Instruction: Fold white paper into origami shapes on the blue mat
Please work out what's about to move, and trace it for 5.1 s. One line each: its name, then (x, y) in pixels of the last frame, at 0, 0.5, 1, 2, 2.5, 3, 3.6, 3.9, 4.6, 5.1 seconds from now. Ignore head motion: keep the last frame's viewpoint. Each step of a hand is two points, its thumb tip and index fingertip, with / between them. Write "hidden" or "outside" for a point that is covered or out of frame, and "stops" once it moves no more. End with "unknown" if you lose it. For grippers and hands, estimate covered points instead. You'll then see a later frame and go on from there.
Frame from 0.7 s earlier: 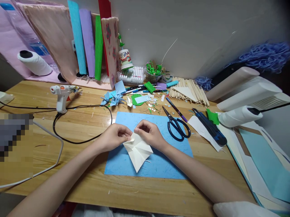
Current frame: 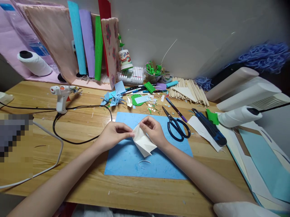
white origami paper: (143, 142) (141, 142) (125, 146) (135, 133) (132, 129) (132, 134) (130, 139) (131, 138) stops
left hand: (135, 135)/(134, 134) (135, 136)/(133, 128) (133, 131)/(132, 130) (128, 123)/(126, 119) (127, 121)/(128, 123) (125, 119)/(123, 128) (125, 120)/(123, 129) (129, 124)/(127, 130) (128, 122)/(127, 130) (129, 124)/(128, 127)
right hand: (139, 123)/(141, 125) (139, 125)/(137, 128) (134, 133)/(134, 133) (137, 126)/(138, 128) (136, 129)/(135, 125) (138, 131)/(129, 120) (136, 137)/(126, 124) (137, 134)/(129, 120) (138, 134)/(128, 122) (136, 131)/(129, 119)

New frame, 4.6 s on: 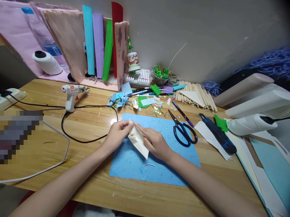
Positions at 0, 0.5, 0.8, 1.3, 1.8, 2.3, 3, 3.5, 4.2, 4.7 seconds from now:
white origami paper: (138, 140) (139, 139) (138, 139) (137, 142) (135, 143) (134, 141) (134, 143) (133, 143) (136, 147) (134, 155)
left hand: (135, 123)/(134, 131) (136, 126)/(135, 128) (134, 123)/(132, 130) (133, 123)/(132, 130) (134, 122)/(132, 130) (134, 121)/(131, 128) (136, 128)/(131, 130) (137, 125)/(132, 130) (138, 127)/(136, 131) (141, 136)/(136, 143)
right hand: (144, 137)/(135, 123) (143, 133)/(136, 121) (141, 136)/(134, 123) (139, 138)/(132, 126) (140, 140)/(132, 127) (141, 139)/(133, 126) (141, 138)/(132, 128) (141, 139)/(132, 128) (143, 137)/(135, 129) (141, 132)/(140, 133)

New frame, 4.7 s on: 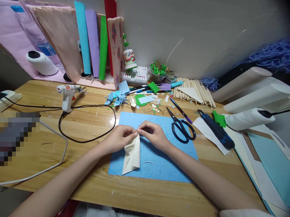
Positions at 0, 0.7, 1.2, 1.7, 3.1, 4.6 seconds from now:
white origami paper: (132, 154) (138, 155) (134, 148) (139, 151) (132, 140) (140, 147)
left hand: (139, 134)/(134, 142) (143, 142)/(138, 144) (140, 132)/(140, 136) (140, 133)/(136, 139) (134, 124)/(132, 132) (137, 136)/(135, 134)
right hand: (138, 131)/(137, 132) (140, 130)/(142, 132) (139, 129)/(139, 129) (138, 130)/(139, 132) (133, 145)/(130, 128) (139, 130)/(142, 133)

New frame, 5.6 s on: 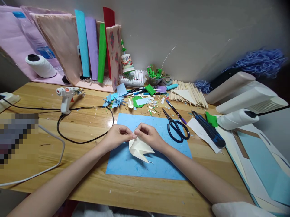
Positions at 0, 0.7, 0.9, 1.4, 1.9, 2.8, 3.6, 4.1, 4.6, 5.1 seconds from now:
white origami paper: (140, 148) (137, 146) (138, 145) (139, 147) (140, 145) (142, 145) (141, 140) (143, 140) (141, 141) (137, 146)
left hand: (137, 137)/(133, 138) (136, 130)/(135, 134) (136, 131)/(135, 135) (138, 133)/(136, 138) (137, 132)/(137, 138) (139, 135)/(137, 146) (138, 130)/(138, 137) (137, 136)/(136, 136) (137, 135)/(135, 128) (134, 135)/(135, 129)
right hand: (135, 131)/(137, 134) (136, 129)/(139, 132) (137, 128)/(139, 132) (137, 128)/(138, 131) (137, 127)/(138, 130) (137, 128)/(139, 132) (139, 125)/(141, 130) (139, 126)/(141, 130) (136, 131)/(137, 133) (136, 133)/(137, 135)

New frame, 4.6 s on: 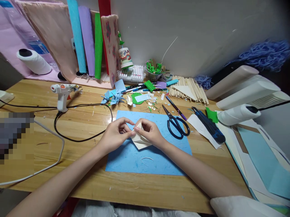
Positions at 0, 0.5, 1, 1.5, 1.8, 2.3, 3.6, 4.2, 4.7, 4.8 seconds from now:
white origami paper: (140, 139) (137, 144) (137, 132) (138, 131) (137, 137) (134, 123) (130, 137) (129, 138) stops
left hand: (136, 132)/(134, 125) (133, 132)/(134, 126) (131, 126)/(129, 121) (128, 124)/(130, 119) (132, 127)/(130, 134) (130, 121)/(129, 126) (131, 121)/(129, 126) (131, 121)/(130, 123) (129, 119)/(130, 124) (129, 120)/(129, 124)
right hand: (135, 128)/(136, 130) (135, 130)/(136, 132) (139, 123)/(138, 124) (139, 123)/(140, 125) (137, 125)/(137, 126) (139, 123)/(136, 114) (136, 135)/(126, 126) (136, 136)/(126, 127) (137, 138)/(125, 128) (137, 139)/(125, 129)

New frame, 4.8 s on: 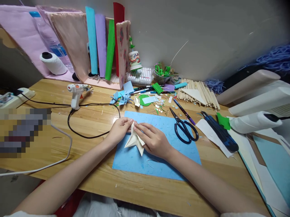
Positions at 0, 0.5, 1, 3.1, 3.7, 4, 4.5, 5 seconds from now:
white origami paper: (135, 139) (134, 140) (133, 141) (137, 140) (134, 136) (135, 135) (141, 139) (142, 140)
left hand: (137, 120)/(137, 124) (137, 121)/(137, 124) (140, 124)/(137, 126) (139, 120)/(144, 118) (138, 118)/(132, 122) (136, 117)/(130, 121) (142, 128)/(140, 128) (145, 131)/(140, 129)
right hand: (143, 139)/(133, 129) (142, 139)/(132, 129) (140, 140)/(133, 130) (141, 134)/(136, 127) (140, 136)/(134, 126) (142, 135)/(133, 126) (144, 127)/(144, 128) (144, 125)/(144, 126)

